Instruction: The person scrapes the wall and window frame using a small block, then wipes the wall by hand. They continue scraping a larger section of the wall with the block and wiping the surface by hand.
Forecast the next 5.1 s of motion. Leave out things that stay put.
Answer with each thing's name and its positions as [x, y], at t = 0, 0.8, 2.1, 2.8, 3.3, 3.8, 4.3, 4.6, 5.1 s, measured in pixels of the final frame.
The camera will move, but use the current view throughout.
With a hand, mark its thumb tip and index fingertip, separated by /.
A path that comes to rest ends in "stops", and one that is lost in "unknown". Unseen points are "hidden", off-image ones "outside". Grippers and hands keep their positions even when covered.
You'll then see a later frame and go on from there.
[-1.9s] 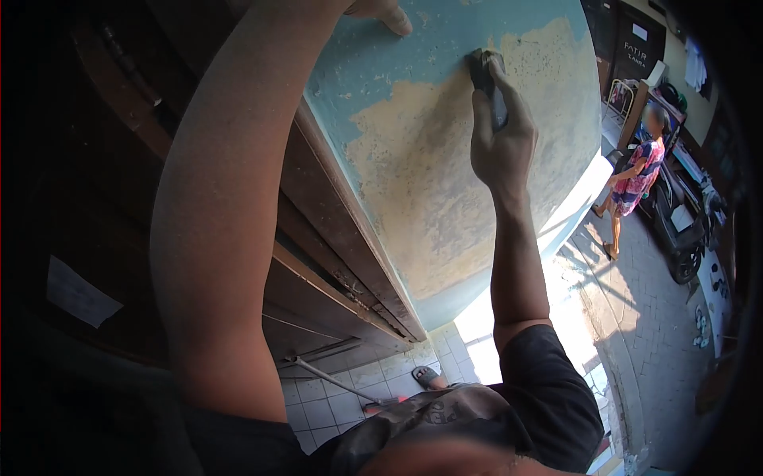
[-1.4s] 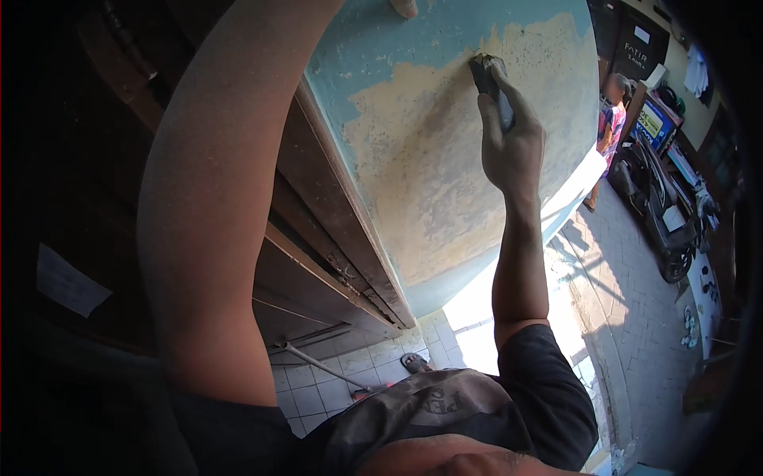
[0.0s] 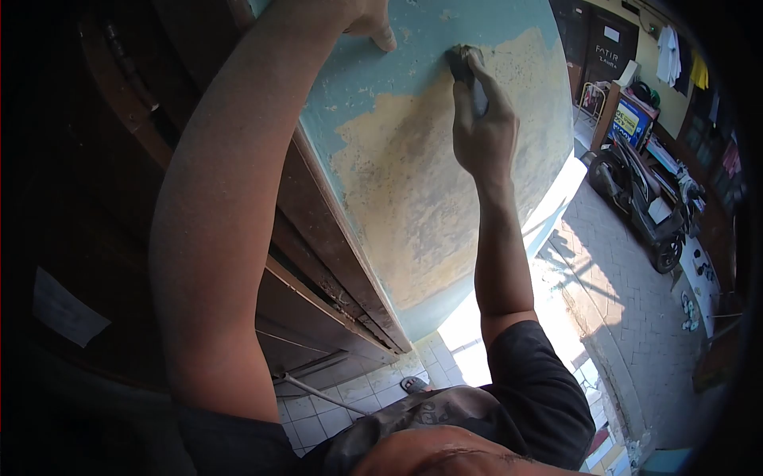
dark sanding block: [467, 79] [479, 106] [484, 86] [487, 80] [482, 79] [472, 112] [482, 82] [486, 61] [466, 92]
right hand: [462, 85]/[472, 58] [473, 110]/[481, 84] [477, 93]/[484, 75] [479, 90]/[483, 72] [473, 86]/[481, 64] [466, 114]/[476, 89] [475, 92]/[481, 69] [478, 65]/[484, 44] [456, 96]/[465, 68]

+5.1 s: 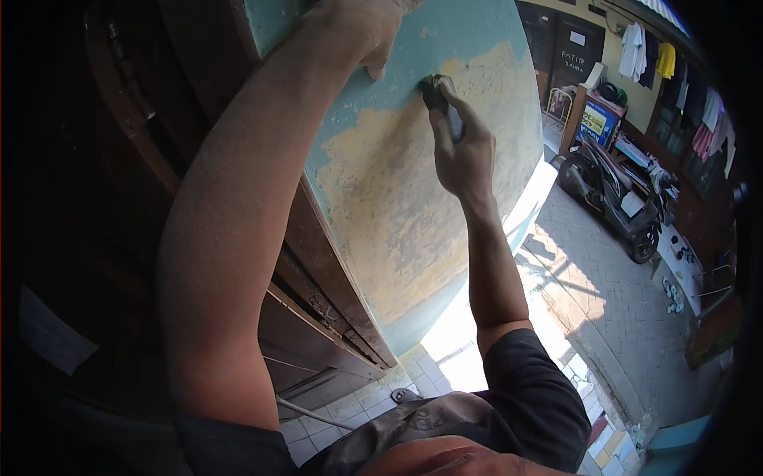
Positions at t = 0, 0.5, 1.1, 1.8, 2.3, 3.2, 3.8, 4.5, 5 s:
dark sanding block: [444, 106] [444, 121] [451, 104] [466, 322] [446, 354] [420, 301] [410, 286] [415, 296] [390, 272]
right hand: [434, 110]/[442, 82] [437, 127]/[445, 101] [447, 110]/[458, 84] [468, 315]/[465, 310] [451, 339]/[441, 345] [448, 289]/[397, 273] [452, 315]/[421, 272] [451, 342]/[442, 298] [407, 328]/[412, 264]

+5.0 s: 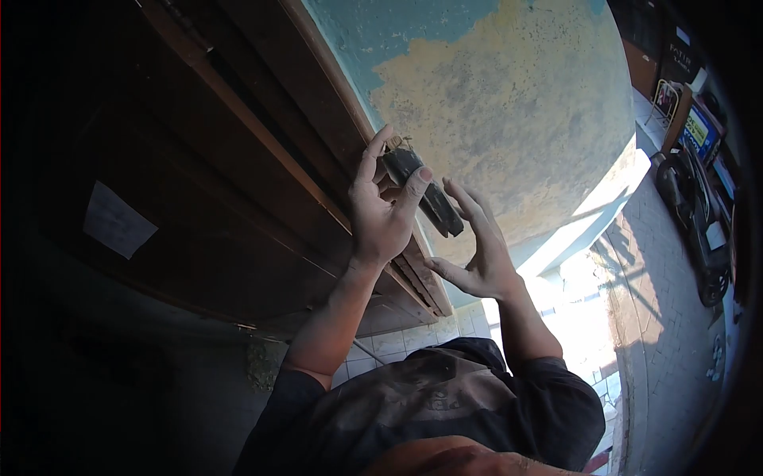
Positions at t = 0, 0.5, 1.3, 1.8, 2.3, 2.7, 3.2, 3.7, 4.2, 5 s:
dark sanding block: [423, 190] [421, 175] [433, 108] [422, 82] [420, 87] [419, 110] [452, 108] [438, 90] [431, 52] [421, 52]
left hand: [429, 172]/[392, 129] [409, 153]/[382, 112] outside outside outside outside outside stops
right hand: [431, 252]/[447, 187] [438, 202]/[438, 169] [416, 126]/[425, 95] [412, 98]/[414, 72] [413, 106]/[414, 80] [406, 114]/[406, 89] [444, 121]/[449, 92] [431, 102]/[431, 80] [425, 67]/[425, 42] [420, 80]/[420, 54]

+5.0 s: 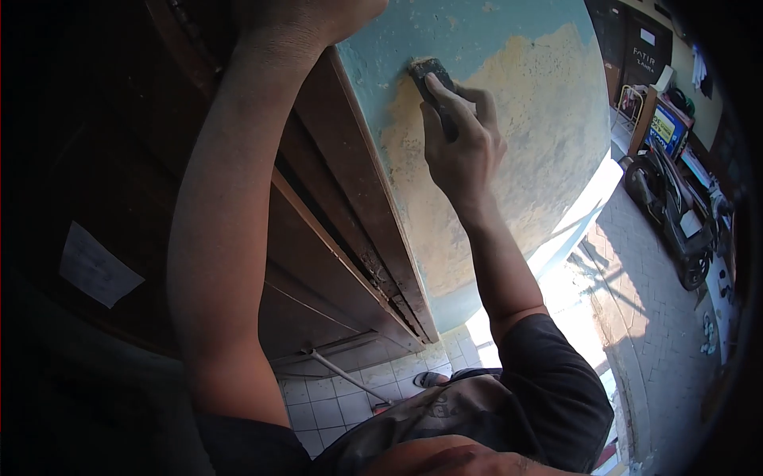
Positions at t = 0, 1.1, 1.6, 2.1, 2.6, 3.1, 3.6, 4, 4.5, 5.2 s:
dark sanding block: [436, 92] [414, 67] [435, 127] [419, 115] [422, 174] [393, 115] [420, 154] [430, 155] [469, 269] [506, 289]
left hand: outside outside outside outside outside outside outside outside [438, 100]/[439, 42] [413, 46]/outside
right hand: [433, 120]/[437, 94] [411, 89]/[408, 55] [426, 137]/[426, 111] [414, 137]/[413, 106] [412, 186]/[410, 161] [390, 143]/[388, 115] [406, 161]/[403, 139] [420, 170]/[421, 146] [465, 275]/[470, 259] [503, 291]/[507, 279]

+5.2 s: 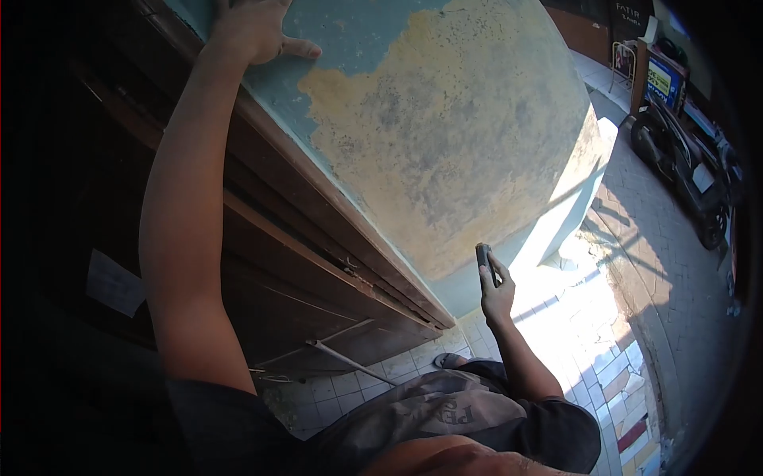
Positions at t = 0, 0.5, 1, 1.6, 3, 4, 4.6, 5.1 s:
dark sanding block: [486, 264] [412, 112] [388, 74] [377, 53] [398, 99] [402, 74] [398, 82] [492, 287]
left hand: [308, 59]/outside [263, 13]/outside [221, 3]/outside outside [221, 3]/outside [228, 10]/[216, 1] [227, 12]/outside [349, 113]/[332, 95]
right hand: [482, 267]/[488, 254] [406, 130]/[404, 102] [385, 86]/[383, 67] [376, 65]/[373, 44] [391, 108]/[393, 86] [396, 85]/[399, 65] [396, 91]/[400, 67] [498, 293]/[492, 273]

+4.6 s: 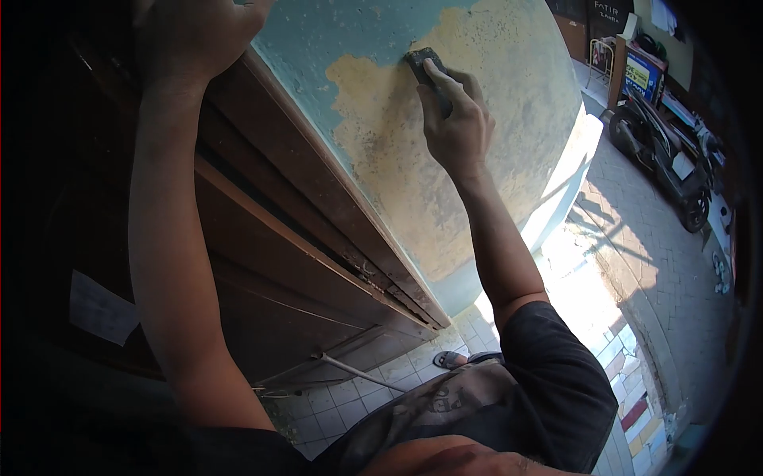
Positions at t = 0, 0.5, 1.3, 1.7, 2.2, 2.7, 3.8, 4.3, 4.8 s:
dark sanding block: [430, 77] [504, 283] [481, 252] [444, 87] [417, 83] [397, 54] hidden [436, 110] [444, 143]
left hand: outside [401, 104]/[379, 83] [482, 244]/[445, 235] [454, 92]/[433, 79] [425, 94]/[407, 78] [412, 64]/[390, 52] [406, 43]/[380, 27] [433, 85]/[423, 86] [407, 125]/[430, 109]
right hand: [428, 87]/[432, 63] [511, 288]/[503, 270] [525, 275]/[510, 227] [563, 91]/[567, 45] [454, 29]/outside [451, 30]/outside [453, 33]/[455, 4] [462, 77]/[462, 41] [472, 175]/[462, 161]

